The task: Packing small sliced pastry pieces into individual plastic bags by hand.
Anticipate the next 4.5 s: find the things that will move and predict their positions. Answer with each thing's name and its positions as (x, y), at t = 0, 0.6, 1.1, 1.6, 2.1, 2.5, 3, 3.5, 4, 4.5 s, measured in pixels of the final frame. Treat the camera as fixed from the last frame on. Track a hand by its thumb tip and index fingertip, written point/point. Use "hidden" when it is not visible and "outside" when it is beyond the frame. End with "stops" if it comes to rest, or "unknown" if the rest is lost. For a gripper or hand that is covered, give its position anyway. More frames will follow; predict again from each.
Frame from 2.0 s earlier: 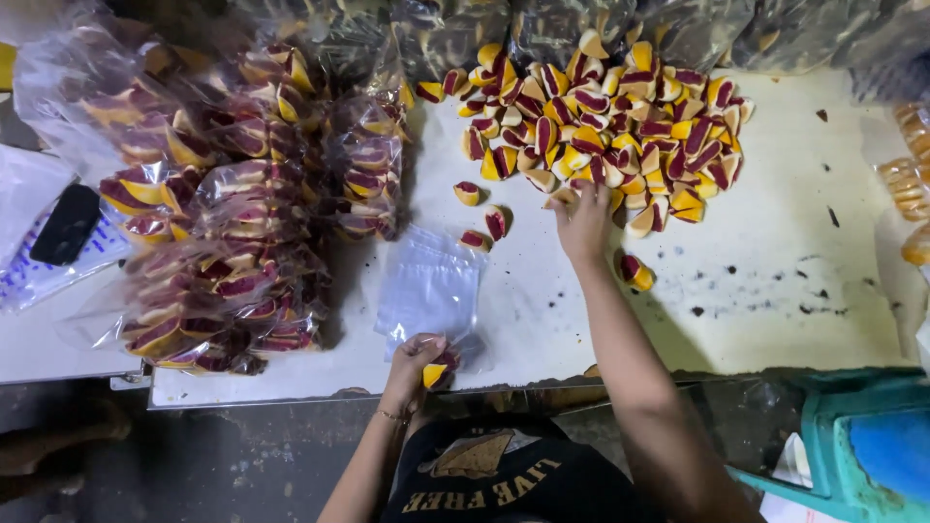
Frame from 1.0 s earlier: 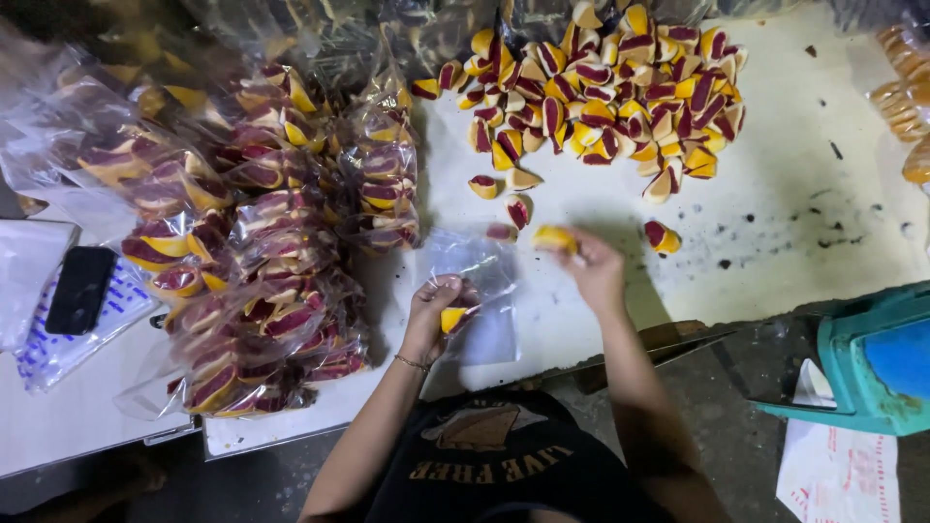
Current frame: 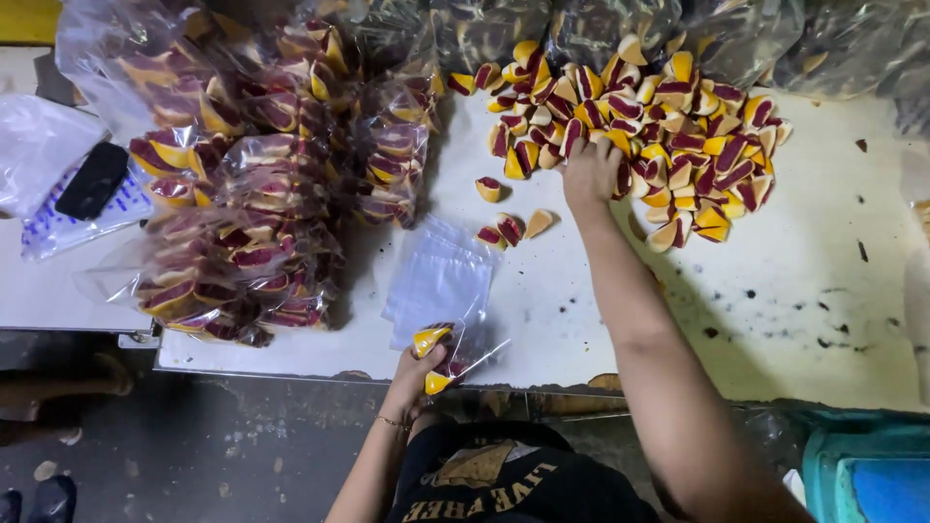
clear plastic pastry bag: (446, 354) (431, 316) (438, 288) (389, 262) (391, 63) (409, 70) stops
clear plastic pastry bag: hidden hidden hidden hidden (426, 297) (441, 297) (469, 353) (463, 350) (436, 340) (450, 333)
red and yellow pastry piece: (429, 338) (411, 296) hidden hidden hidden hidden hidden hidden hidden hidden
red and tan pastry piece: hidden (669, 236) (669, 236) (669, 236) (669, 236) (669, 236) (669, 236) (669, 236) (666, 220) (606, 266)
red and yellow pastry piece: hidden hidden hidden hidden hidden hidden (715, 222) (715, 222) (715, 222) (654, 260)
left hand: (455, 337)/(440, 339) (422, 296)/(422, 298) (439, 276)/(428, 264) (380, 252)/(373, 226) (437, 343)/(435, 335) (434, 289)/(437, 286) (450, 312)/(455, 329) (431, 346)/(451, 340) (392, 329)/(417, 325) (420, 312)/(444, 307)
right hand: (561, 168)/(582, 149) (527, 236)/(543, 204) (452, 290)/(458, 264) (398, 232)/(400, 235) (396, 44)/(386, 21) (441, 293)/(436, 272) (519, 310)/(522, 327) (562, 218)/(570, 204) (648, 229)/(657, 213) (633, 260)/(654, 246)

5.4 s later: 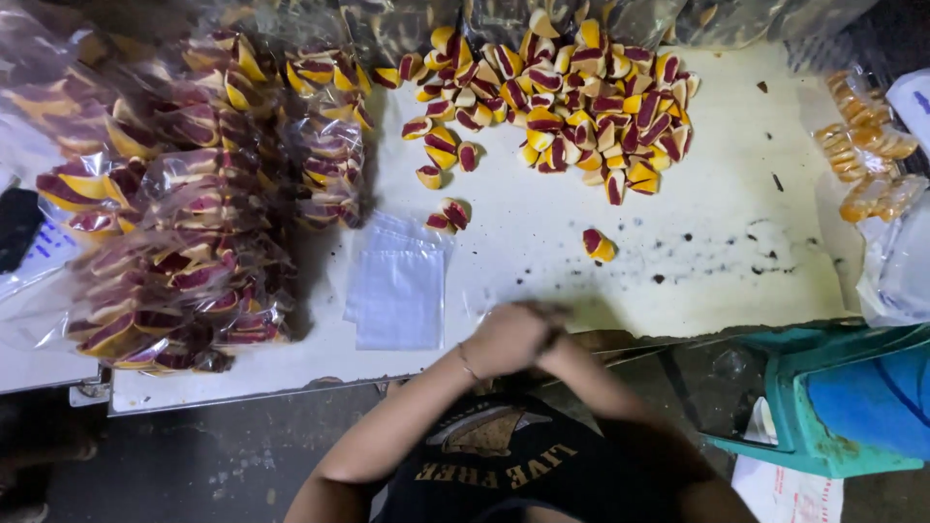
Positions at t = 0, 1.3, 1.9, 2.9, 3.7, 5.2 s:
clear plastic pastry bag: (530, 317) (366, 324) (399, 313) (457, 308) (356, 320) (423, 285)
red and yellow pastry piece: hidden (343, 342) (377, 336) (454, 334) (338, 342) (432, 310)
red and yellow pastry piece: hidden (512, 196) (506, 221) (443, 287) (332, 305) (395, 279)
left hand: (530, 326)/(536, 323) (337, 305)/(336, 302) (375, 286)/(380, 297) (456, 283)/(452, 279) (341, 293)/(348, 297) (410, 266)/(413, 259)
right hand: (505, 340)/(498, 319) (495, 200)/(506, 179) (514, 178)/(522, 155) (453, 302)/(446, 285) (486, 180)/(488, 175) (452, 282)/(454, 276)

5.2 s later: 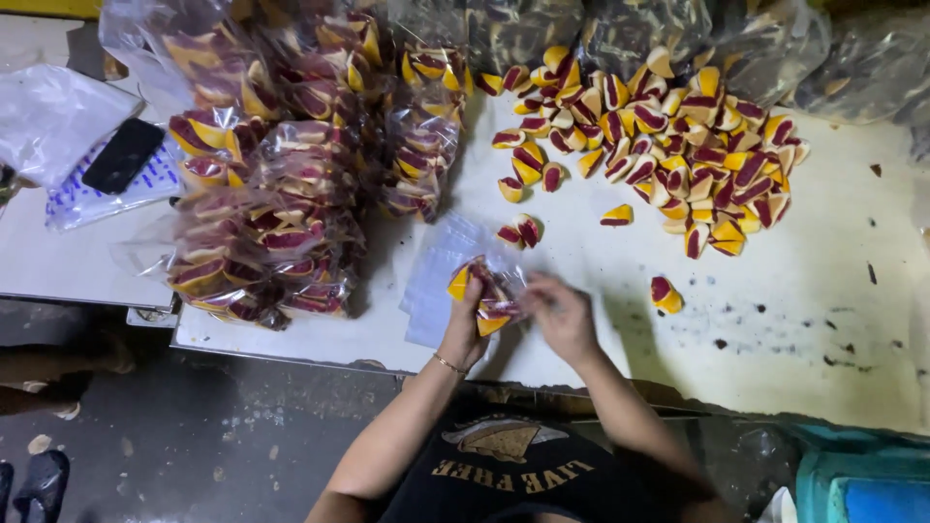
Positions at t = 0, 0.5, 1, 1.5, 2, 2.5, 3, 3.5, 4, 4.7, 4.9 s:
clear plastic pastry bag: (488, 295) (445, 89) (426, 78) stops
clear plastic pastry bag: hidden hidden (476, 266) (546, 305) (512, 317) (534, 344) (509, 329) (532, 308) (520, 327) (482, 351) (489, 341)
red and yellow pastry piece: (618, 216) (618, 216) (618, 216) (618, 216) (610, 206) (593, 243) (593, 243) hidden hidden hidden hidden
red and yellow pastry piece: hidden hidden hidden hidden (738, 231) (743, 232) (623, 240) (571, 279) (507, 326) (471, 360) (474, 353)
red and tan pastry piece: hidden hidden hidden (703, 231) (703, 231) (700, 234) (640, 223) (640, 223) (640, 223) (598, 243) (600, 243)
left hand: (484, 275)/(484, 267) (486, 319)/(472, 307) (456, 289)/(459, 289) (514, 321)/(532, 322) (486, 310)/(493, 302) (473, 326)/(506, 314) (471, 301)/(505, 293) (536, 306)/(557, 299) (514, 281)/(518, 305) (477, 325)/(472, 332) (481, 321)/(477, 328)
right hand: (522, 301)/(527, 295) (458, 71)/(455, 75) (418, 170)/(422, 134) (549, 260)/(548, 255) (605, 220)/(599, 203) (677, 232)/(697, 220) (604, 239)/(623, 226) (515, 318)/(514, 301) (505, 340)/(513, 317) (608, 233)/(612, 215) (646, 202)/(677, 204)

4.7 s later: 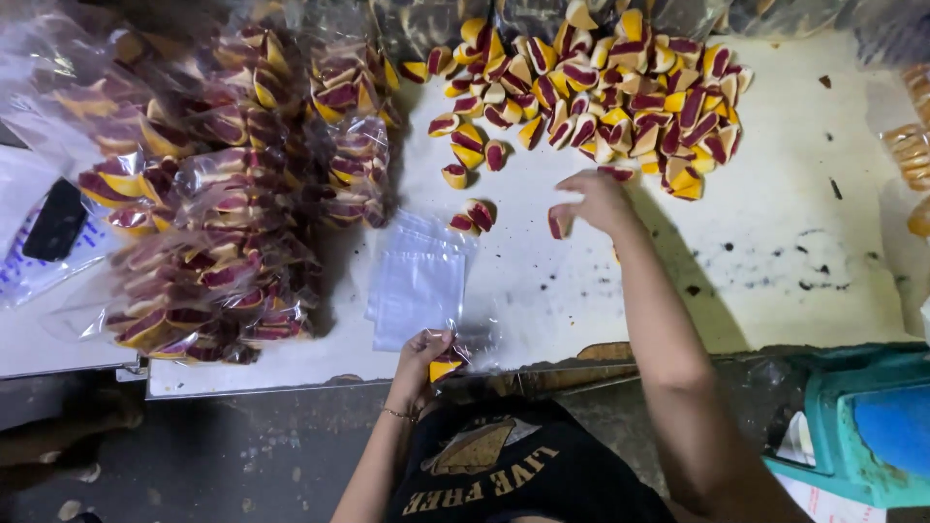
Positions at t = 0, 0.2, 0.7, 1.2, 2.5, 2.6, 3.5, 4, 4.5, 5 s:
clear plastic pastry bag: (458, 353) (462, 343) (422, 314) (435, 310) (441, 326) (443, 319) (394, 260) (365, 259) (350, 258) (338, 251)
red and yellow pastry piece: (443, 368) (444, 360) (391, 329) (411, 327) (436, 350) (436, 342) hidden hidden hidden hidden
red and yellow pastry piece: (616, 173) (612, 167) (579, 220) hidden hidden hidden hidden hidden hidden hidden
left hand: (447, 329)/(445, 335) (450, 324)/(449, 331) (404, 292)/(408, 298) (427, 286)/(431, 282) (435, 311)/(434, 309) (435, 307)/(435, 304) (402, 262)/(412, 242) (357, 262)/(369, 225) (328, 248)/(355, 234) (310, 244)/(324, 219)
right hand: (565, 208)/(566, 189) (600, 167)/(631, 164) (569, 218)/(587, 201) (439, 305)/(448, 280) (531, 226)/(534, 209) (530, 231)/(547, 201) (373, 246)/(371, 244) (365, 232)/(366, 232) (348, 261)/(354, 255) (330, 234)/(361, 202)

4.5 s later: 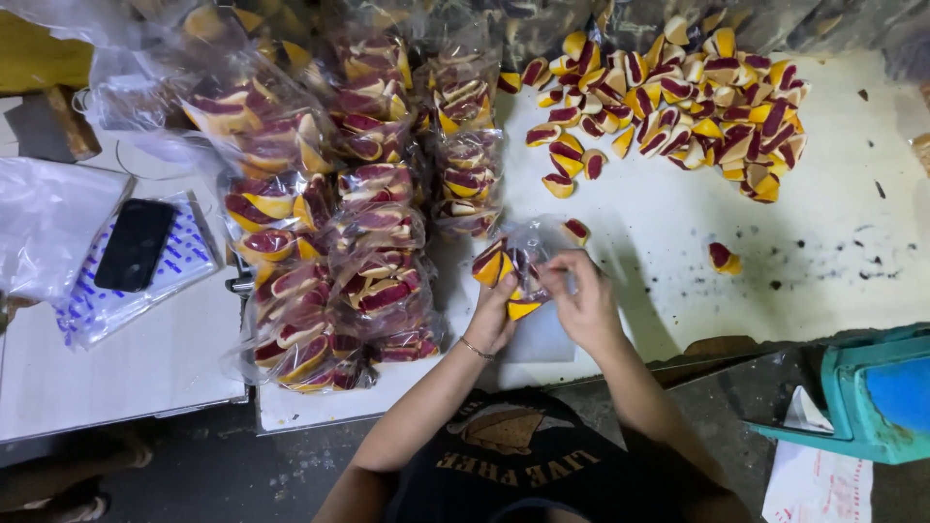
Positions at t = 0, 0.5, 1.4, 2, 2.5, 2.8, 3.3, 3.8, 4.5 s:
clear plastic pastry bag: (514, 273) (512, 268) (455, 144) stops
clear plastic pastry bag: hidden hidden (575, 308) (609, 301) (590, 332) (557, 334) (546, 325) (551, 334) (554, 330)
left hand: (516, 265)/(515, 248) (514, 262)/(501, 235) (561, 307)/(564, 291) (579, 320)/(591, 316) (545, 338)/(569, 330) (517, 345)/(538, 332) (512, 344)/(528, 323) (515, 345)/(529, 326) (520, 338)/(532, 329)
right hand: (546, 277)/(551, 271) (539, 252)/(560, 219) (588, 286)/(583, 283) (651, 137)/(673, 117) (657, 140)/(668, 120) (648, 203)/(641, 186) (529, 91)/(522, 72) (636, 98)/(637, 110) (624, 203)/(623, 177)

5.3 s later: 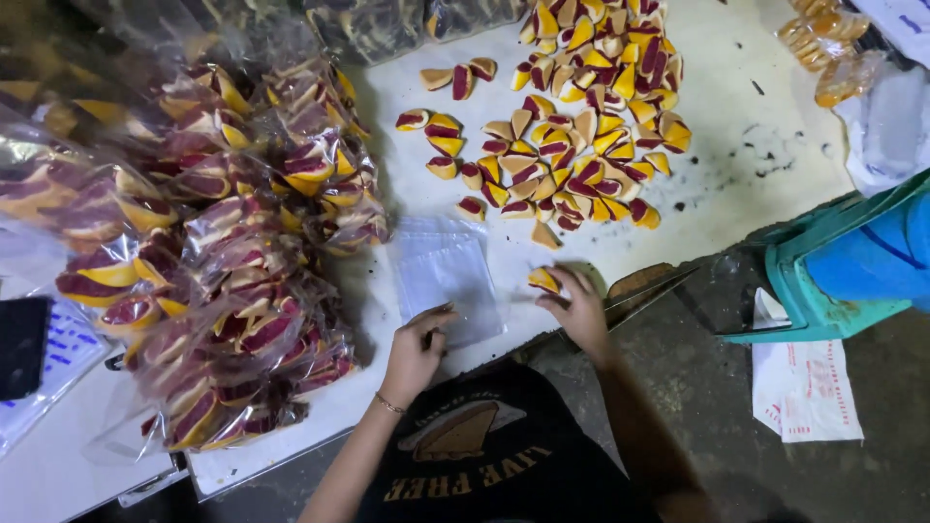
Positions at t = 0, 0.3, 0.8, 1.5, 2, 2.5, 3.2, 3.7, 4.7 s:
clear plastic pastry bag: (468, 317) (507, 318) (578, 276) (539, 285) (511, 312) (469, 306) (572, 309) (496, 327) (474, 293)
red and yellow pastry piece: (545, 280) (541, 238) hidden hidden (500, 327) (453, 332) (566, 334) (501, 352) (469, 319)
red and yellow pastry piece: hidden hidden hidden hidden hidden (585, 204) (562, 297) (470, 315) (449, 277)
left hand: (438, 335)/(460, 316) (476, 318)/(493, 297) (587, 276)/(586, 272) (549, 276)/(544, 266) (511, 287)/(507, 285) (460, 285)/(461, 292) (555, 283)/(542, 290) (486, 314)/(487, 319) (465, 276)/(468, 281)
right hand: (536, 293)/(547, 278) (536, 248)/(539, 234) (566, 305)/(556, 281) (537, 296)/(529, 286) (517, 325)/(507, 309) (564, 216)/(579, 199) (571, 297)/(564, 281) (564, 233)/(560, 227) (555, 241)/(568, 229)

